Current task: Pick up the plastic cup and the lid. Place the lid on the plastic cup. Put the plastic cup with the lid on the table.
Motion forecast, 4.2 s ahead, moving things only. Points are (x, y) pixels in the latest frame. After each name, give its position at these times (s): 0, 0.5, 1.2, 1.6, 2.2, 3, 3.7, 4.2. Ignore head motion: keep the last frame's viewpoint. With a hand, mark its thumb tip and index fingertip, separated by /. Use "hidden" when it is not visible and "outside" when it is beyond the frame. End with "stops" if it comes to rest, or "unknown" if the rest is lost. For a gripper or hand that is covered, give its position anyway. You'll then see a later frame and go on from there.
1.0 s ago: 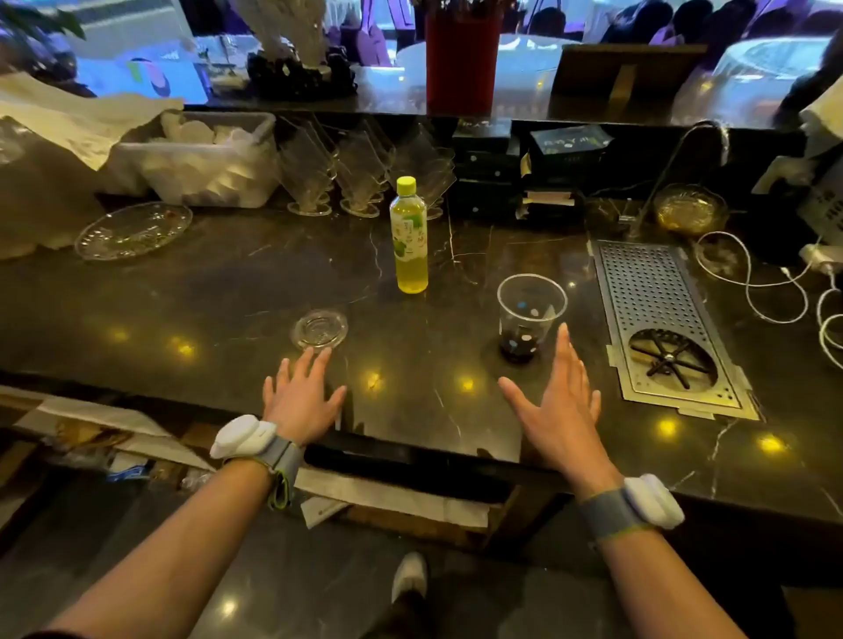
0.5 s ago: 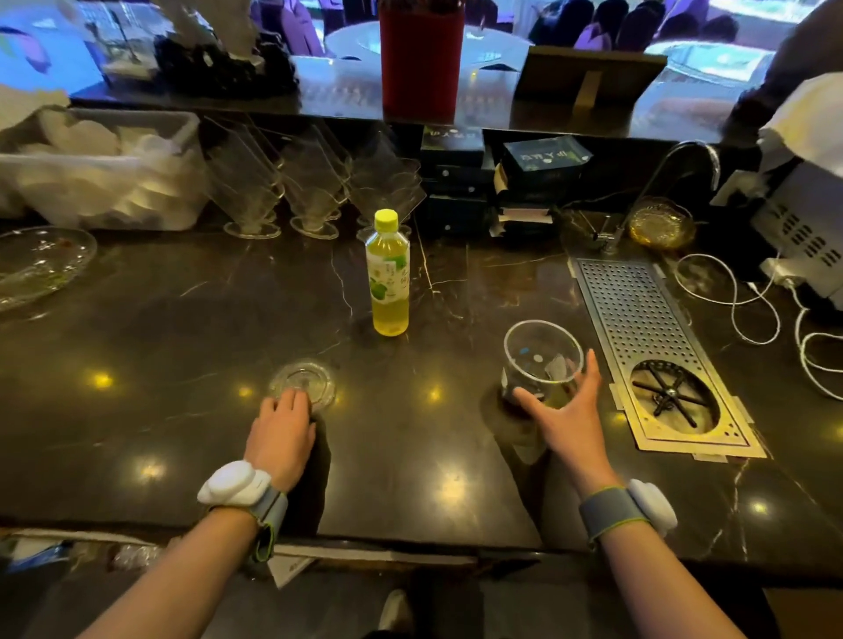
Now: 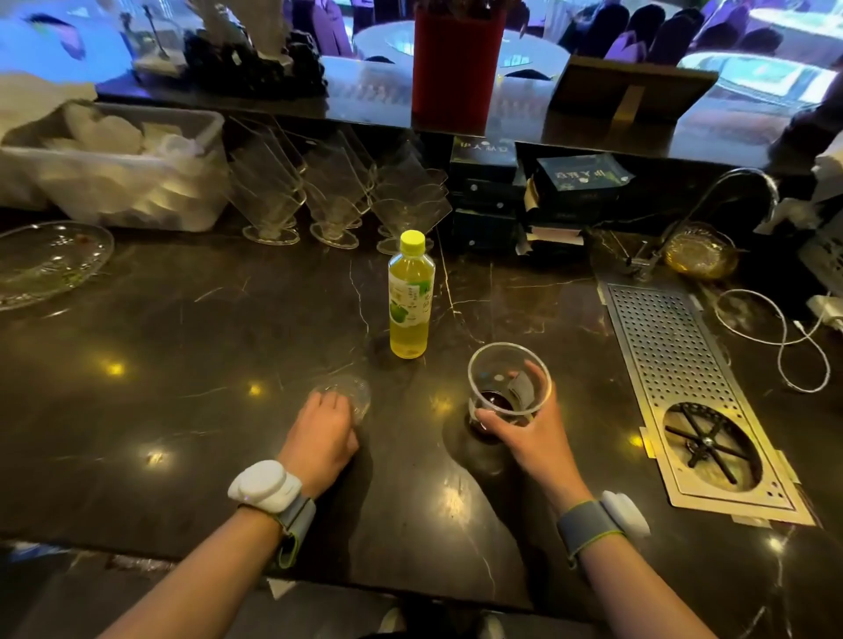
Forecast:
clear plastic cup: (504, 391) (482, 383) (492, 388) (489, 388) (490, 389) (493, 385) (444, 371) (349, 315)
clear round plastic lid: (341, 398) (387, 344) (491, 372) (488, 375) (489, 376) (491, 373) (442, 360) (342, 300)
left hand: (347, 426)/(346, 413) (370, 361)/(367, 356) (463, 370)/(465, 340) (459, 364)/(465, 339) (460, 363)/(464, 336) (518, 396)/(484, 327) (464, 396)/(421, 318) (368, 326)/(313, 273)
right hand: (475, 416)/(519, 361) (459, 426)/(496, 344) (512, 342)/(503, 317) (505, 351)/(486, 335) (514, 353)/(492, 337) (514, 353)/(493, 338) (521, 345)/(501, 333) (515, 357)/(495, 351)

